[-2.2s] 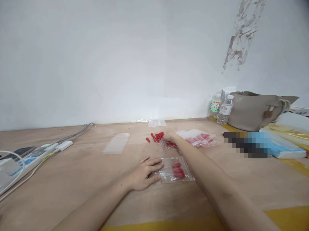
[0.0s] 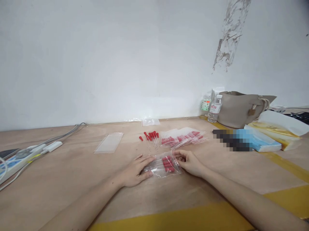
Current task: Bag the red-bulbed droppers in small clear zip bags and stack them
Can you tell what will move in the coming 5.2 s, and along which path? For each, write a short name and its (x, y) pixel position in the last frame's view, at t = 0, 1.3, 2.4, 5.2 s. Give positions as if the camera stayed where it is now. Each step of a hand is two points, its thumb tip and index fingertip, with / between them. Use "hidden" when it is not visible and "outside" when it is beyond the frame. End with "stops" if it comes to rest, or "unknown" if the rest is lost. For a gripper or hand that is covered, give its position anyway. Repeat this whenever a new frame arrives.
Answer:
small clear zip bag: (162, 164) (163, 163) (165, 166) (172, 137)
small clear zip bag: (109, 142) (109, 142) (109, 142) (119, 153)
left hand: (153, 174)/(157, 158) (152, 174)/(158, 161) (153, 174)/(159, 161) (129, 159)/(124, 162)

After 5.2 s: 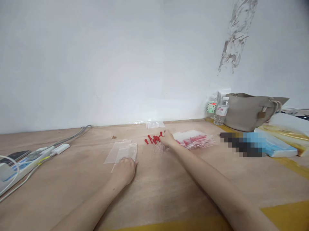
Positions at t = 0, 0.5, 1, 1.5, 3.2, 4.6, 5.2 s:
small clear zip bag: (126, 157) (169, 172) (172, 171) (171, 171) (175, 168) stops
red-bulbed dropper: hidden (197, 151) (191, 155) (181, 168) (173, 173) (173, 173) hidden
left hand: (135, 162)/(130, 165) (165, 187)/(166, 176) (164, 182)/(168, 168) (164, 183)/(169, 165) (160, 177)/(166, 170) (161, 178)/(165, 164) (161, 178)/(166, 168)

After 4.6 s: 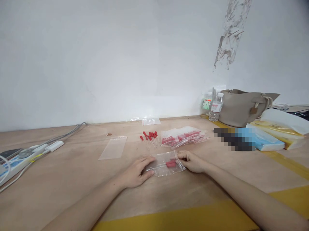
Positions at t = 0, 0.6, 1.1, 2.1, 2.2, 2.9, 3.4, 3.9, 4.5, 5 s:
red-bulbed dropper: hidden hidden hidden (185, 150) (183, 151) (174, 160) (168, 162) (166, 162) (162, 159) (162, 159)
right hand: (176, 160)/(172, 162) (164, 137)/(163, 138) unknown

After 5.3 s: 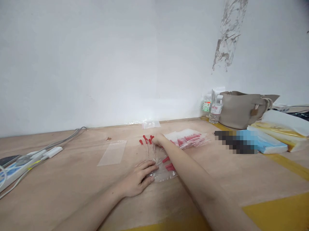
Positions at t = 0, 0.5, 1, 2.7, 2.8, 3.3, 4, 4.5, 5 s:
small clear zip bag: (163, 169) (170, 166) (169, 164) (161, 168) (163, 168) (167, 167) (167, 168) stops
red-bulbed dropper: (154, 144) (190, 146) (179, 158) hidden hidden hidden hidden hidden hidden
red-bulbed dropper: hidden hidden hidden (153, 143) (154, 143) (193, 149) (187, 158) (180, 166) (176, 166)
left hand: (153, 178)/(160, 168) (152, 179)/(160, 170) (152, 179)/(160, 170) (153, 180)/(160, 175) (153, 180)/(160, 174) (153, 179)/(161, 171) (153, 178)/(161, 171) (153, 179)/(160, 168) (154, 179)/(161, 168)
right hand: (147, 137)/(148, 136) (187, 144)/(192, 134) (186, 152)/(187, 152) (146, 137)/(148, 137) (150, 139)/(151, 139) (192, 145)/(198, 139) (186, 153)/(191, 148) (185, 166)/(188, 163) (181, 167)/(181, 164)

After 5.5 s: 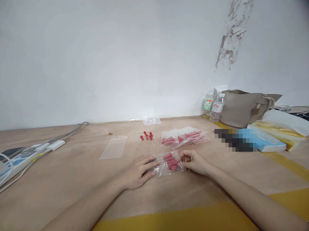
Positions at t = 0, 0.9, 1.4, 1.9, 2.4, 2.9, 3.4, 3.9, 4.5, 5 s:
small clear zip bag: (167, 164) (167, 164) (175, 160) (168, 139) stops
small clear zip bag: (114, 148) (114, 148) (114, 148) (115, 147) (128, 165) (142, 162) (152, 166) (154, 166) stops
red-bulbed dropper: hidden hidden hidden hidden hidden (153, 138) (179, 152) (183, 152) (168, 160) (165, 161)
left hand: (154, 173)/(161, 163) (154, 174)/(162, 164) (143, 156)/(143, 145) (122, 148)/(121, 144) (127, 179)/(136, 169) (149, 170)/(154, 160) (156, 174)/(163, 162) (152, 175)/(159, 161) (155, 174)/(160, 159) (155, 174)/(161, 160)
right hand: (178, 164)/(180, 162) (180, 151)/(179, 155) (187, 147)/(184, 149) (163, 137)/(166, 140) (161, 138)/(160, 136) (152, 138)/(152, 132) (178, 156)/(176, 149) (183, 145)/(184, 148) (174, 160)/(171, 158) (173, 161)/(171, 159)

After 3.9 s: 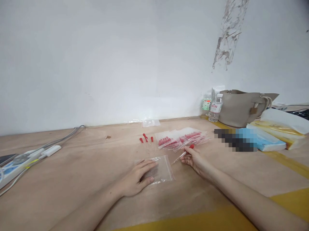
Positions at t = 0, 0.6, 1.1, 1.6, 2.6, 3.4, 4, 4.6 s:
small clear zip bag: (154, 171) (157, 168) (155, 169) (163, 169) stops
red-bulbed dropper: (184, 154) (169, 163) (166, 164) (164, 171) stops
red-bulbed dropper: (153, 144) (153, 144) (153, 144) (153, 144) (157, 140) (172, 161) (164, 170) (164, 170)
red-bulbed dropper: hidden hidden hidden hidden (147, 142) (147, 142) (147, 142) (156, 138)
right hand: (184, 147)/(184, 150) (175, 163)/(172, 161) (174, 164)/(172, 162) (173, 169)/(169, 171) (152, 130)/(153, 131) (179, 157)/(181, 156) (168, 146)/(170, 147) (155, 142)/(157, 132)

